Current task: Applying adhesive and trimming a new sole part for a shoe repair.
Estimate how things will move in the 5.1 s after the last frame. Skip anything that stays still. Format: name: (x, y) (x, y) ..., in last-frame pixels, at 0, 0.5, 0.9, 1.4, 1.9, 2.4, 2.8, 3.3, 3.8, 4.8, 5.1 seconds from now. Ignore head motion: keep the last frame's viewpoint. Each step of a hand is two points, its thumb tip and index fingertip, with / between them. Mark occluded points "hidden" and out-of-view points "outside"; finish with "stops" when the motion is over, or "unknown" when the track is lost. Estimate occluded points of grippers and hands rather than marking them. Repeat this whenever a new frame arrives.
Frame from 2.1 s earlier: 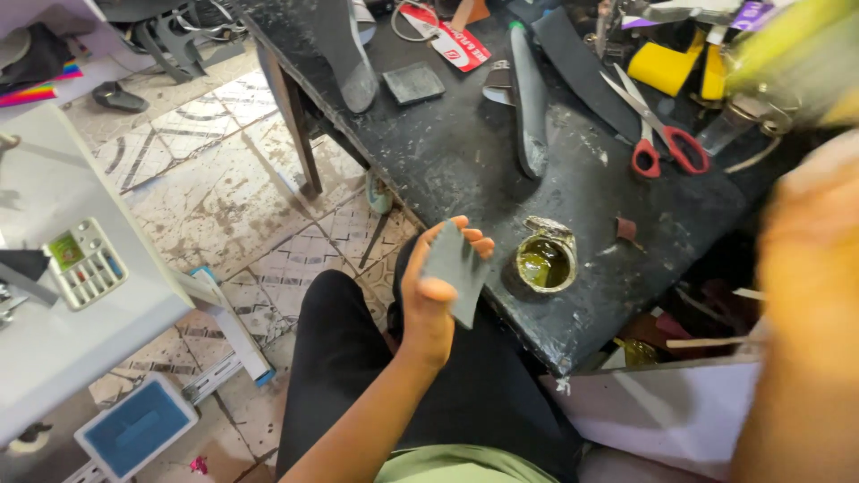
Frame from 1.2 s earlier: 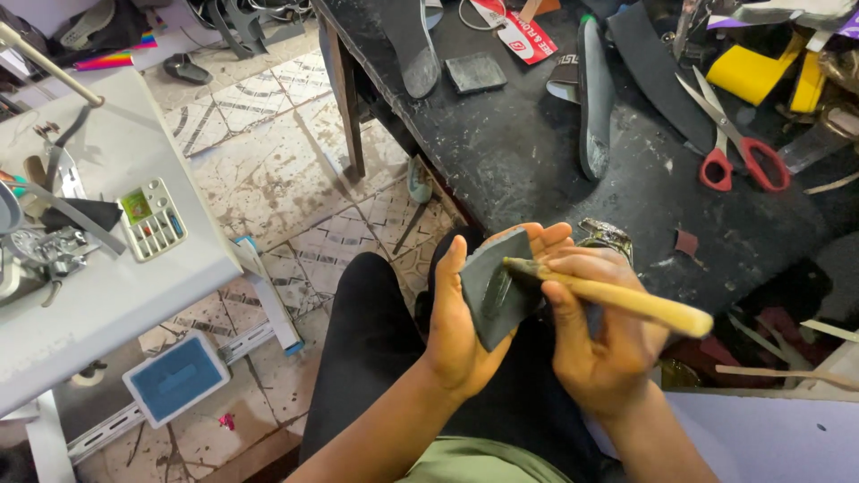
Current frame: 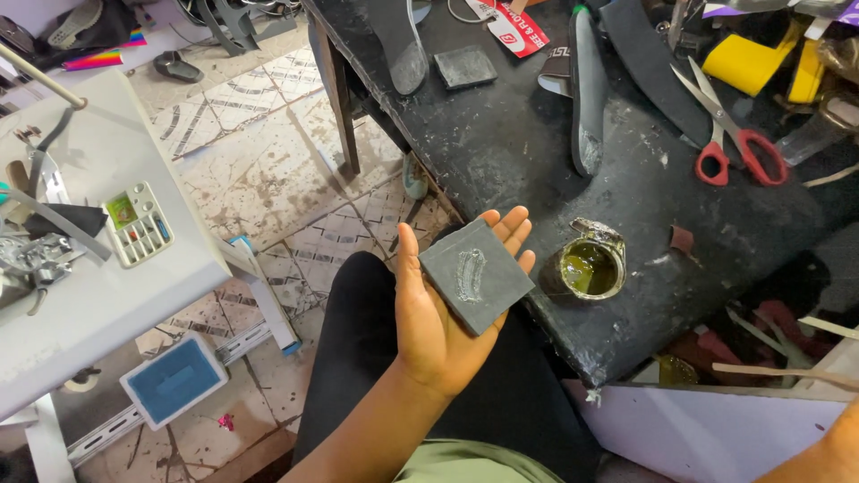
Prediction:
dark grey square rubber sole piece: (475, 275) (477, 270) (481, 274) (482, 274) (481, 274) (477, 274) (481, 277) (501, 306) (514, 316) stops
wooden-handled glue brush: (699, 244) (726, 271) (750, 295) (727, 295) (722, 287) (734, 286) (743, 292) (698, 312) (662, 337) (758, 335) (748, 289)
left hand: (395, 227)/(494, 213) (397, 226)/(495, 208) (403, 230)/(498, 213) (408, 231)/(500, 214) (408, 231)/(500, 215) (405, 231)/(496, 214) (412, 232)/(504, 220) (439, 248)/(535, 257) (449, 258)/(541, 269) (441, 265)/(537, 268) (444, 271)/(537, 274)

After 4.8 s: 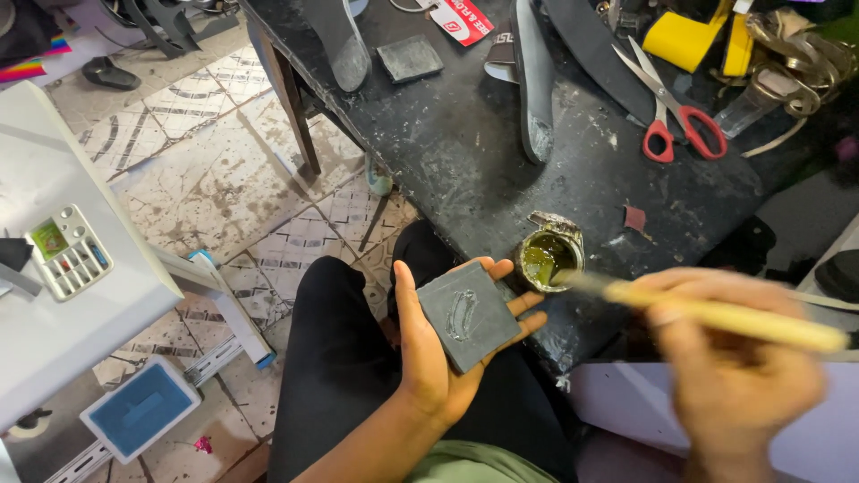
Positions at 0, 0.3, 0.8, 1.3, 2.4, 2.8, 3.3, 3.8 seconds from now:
dark grey square rubber sole piece: (467, 315) (470, 318) (478, 325) (480, 327) (470, 328) (466, 323) stops
wooden-handled glue brush: (698, 310) (688, 264) (643, 286) (611, 341) (636, 182) (669, 138) (640, 212) (548, 272)
left hand: (392, 267)/(490, 261) (396, 272)/(490, 266) (402, 283)/(494, 272) (402, 282)/(495, 275) (397, 284)/(487, 271) (395, 280)/(486, 267) stops
right hand: (645, 310)/(664, 298) (703, 255)/(712, 250) (643, 272)/(653, 274) (616, 371)/(599, 333) (661, 216)/(644, 181) (699, 190)/(683, 142) (691, 251)/(652, 204) (547, 314)/(542, 267)

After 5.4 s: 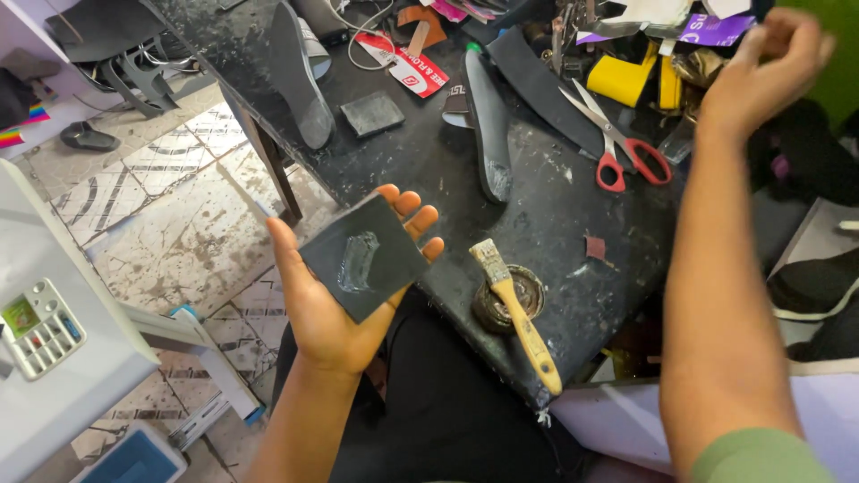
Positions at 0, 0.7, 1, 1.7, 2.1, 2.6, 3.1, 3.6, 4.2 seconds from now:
dark grey square rubber sole piece: (364, 256) (367, 243) (336, 245) (137, 360) (198, 386) (222, 388) (231, 393) (235, 394) (244, 385)
purple and white cardboard scrap: (671, 21) hidden hidden (242, 444) (227, 447) (245, 451) (273, 441) (272, 455) (262, 465)
left hand: (264, 222)/(386, 189) (277, 210)/(382, 182) (230, 225)/(342, 182) outside/(138, 261) (63, 368)/(224, 286) (102, 357)/(250, 301) (121, 360)/(261, 307) (132, 357)/(271, 305) (150, 356)/(281, 307)

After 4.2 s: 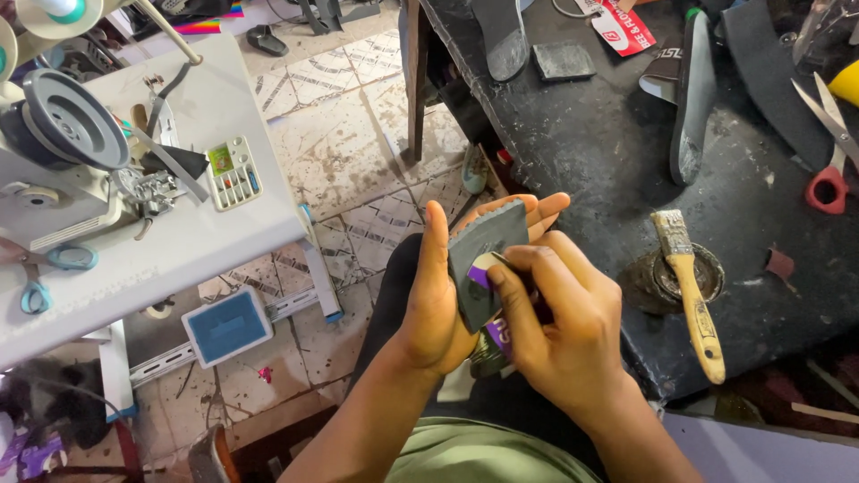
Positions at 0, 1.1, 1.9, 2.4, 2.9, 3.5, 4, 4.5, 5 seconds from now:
dark grey square rubber sole piece: (483, 258) (466, 249) (441, 229) (430, 221) (483, 222) (534, 236) (530, 255) (514, 280) (496, 279)
purple and white cardboard scrap: (493, 326) (489, 350) (564, 338) (742, 188) outside stops
small reddish-brown sandpaper piece: (781, 263) (781, 263) (781, 263) (781, 263) (781, 263) (786, 263) (707, 266) (582, 270) (545, 292)
left hand: (422, 205)/(531, 202) (398, 213)/(479, 180) (376, 209)/(435, 164) (355, 207)/(435, 169) (405, 200)/(491, 171) (444, 192)/(559, 172) (441, 207)/(556, 186) (425, 228)/(541, 206) (421, 221)/(526, 214)
right hand: (495, 266)/(507, 259) (486, 285)/(493, 289) (587, 253)/(571, 259) unknown

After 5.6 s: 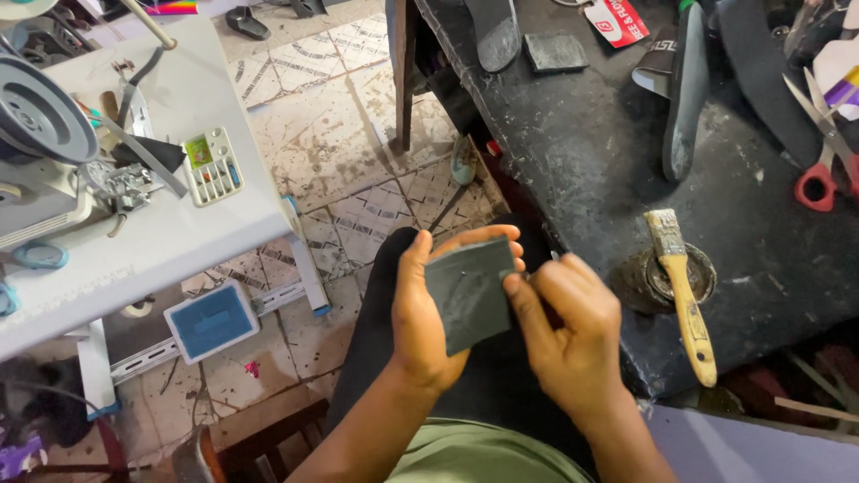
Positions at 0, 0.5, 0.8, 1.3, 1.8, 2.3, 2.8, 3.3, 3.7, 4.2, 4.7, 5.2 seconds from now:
dark grey square rubber sole piece: (471, 294) (467, 290) (473, 296) (471, 302) (462, 272) (474, 274) (469, 273) (471, 283) (464, 279) stops
small reddish-brown sandpaper piece: (514, 276) (514, 305) (518, 280) (521, 307) (577, 293) (509, 298) (514, 287) (523, 276) (494, 302) (497, 269) (472, 318) (487, 276)
left hand: (417, 230)/(507, 231) (412, 228)/(498, 230) (425, 233)/(509, 233) (422, 242)/(500, 238) (397, 231)/(466, 199) (422, 258)/(467, 199) (418, 256)/(459, 198) (421, 267)/(461, 209) (417, 274)/(450, 201) (417, 268)/(437, 185) (417, 266)/(423, 182) (424, 268)/(429, 183)
right hand: (509, 277)/(538, 303) (510, 307)/(543, 336) (515, 281)/(544, 309) (514, 307)/(539, 334) (581, 297)/(560, 324) (511, 301)/(511, 334) (511, 287)/(531, 331) (517, 277)/(540, 325) (494, 307)/(512, 349) (496, 272)/(529, 314) (467, 324)/(500, 353) (483, 279)/(511, 315)

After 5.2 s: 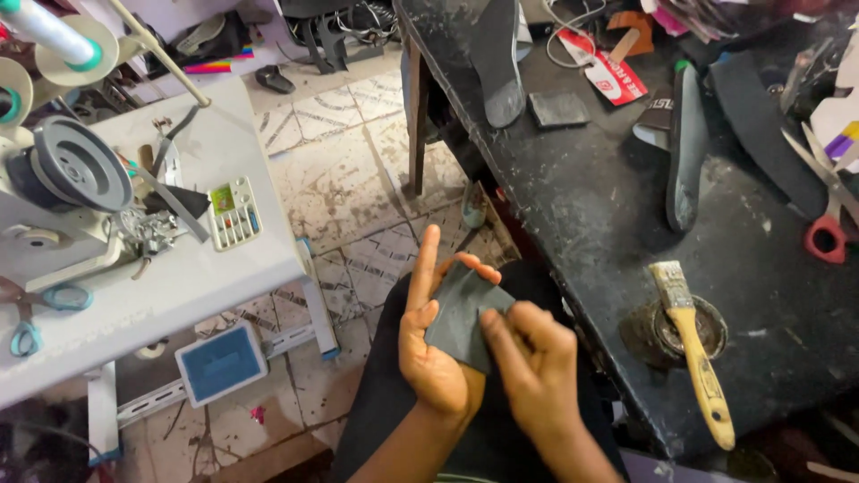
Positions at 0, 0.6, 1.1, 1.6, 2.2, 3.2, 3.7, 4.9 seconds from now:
dark grey square rubber sole piece: (466, 315) (469, 316) (469, 313) (471, 313) (471, 309) (478, 324) (472, 325) (483, 335)
small reddish-brown sandpaper piece: (489, 314) (493, 305) (472, 343) (473, 335) (466, 332) (494, 284) (485, 297) (521, 267)
left hand: (427, 305)/(434, 225) (433, 305)/(443, 232) (431, 308)/(435, 232) (435, 308)/(446, 230) (435, 303)/(462, 238) (452, 295)/(479, 244) (451, 305)/(481, 246) (449, 302)/(476, 249)
right hand: (485, 317)/(513, 352) (493, 307)/(514, 341) (471, 349)/(489, 372) (472, 340)/(497, 369) (465, 341)/(485, 365) (493, 286)/(509, 315) (485, 299)/(498, 325) (525, 267)/(523, 299)

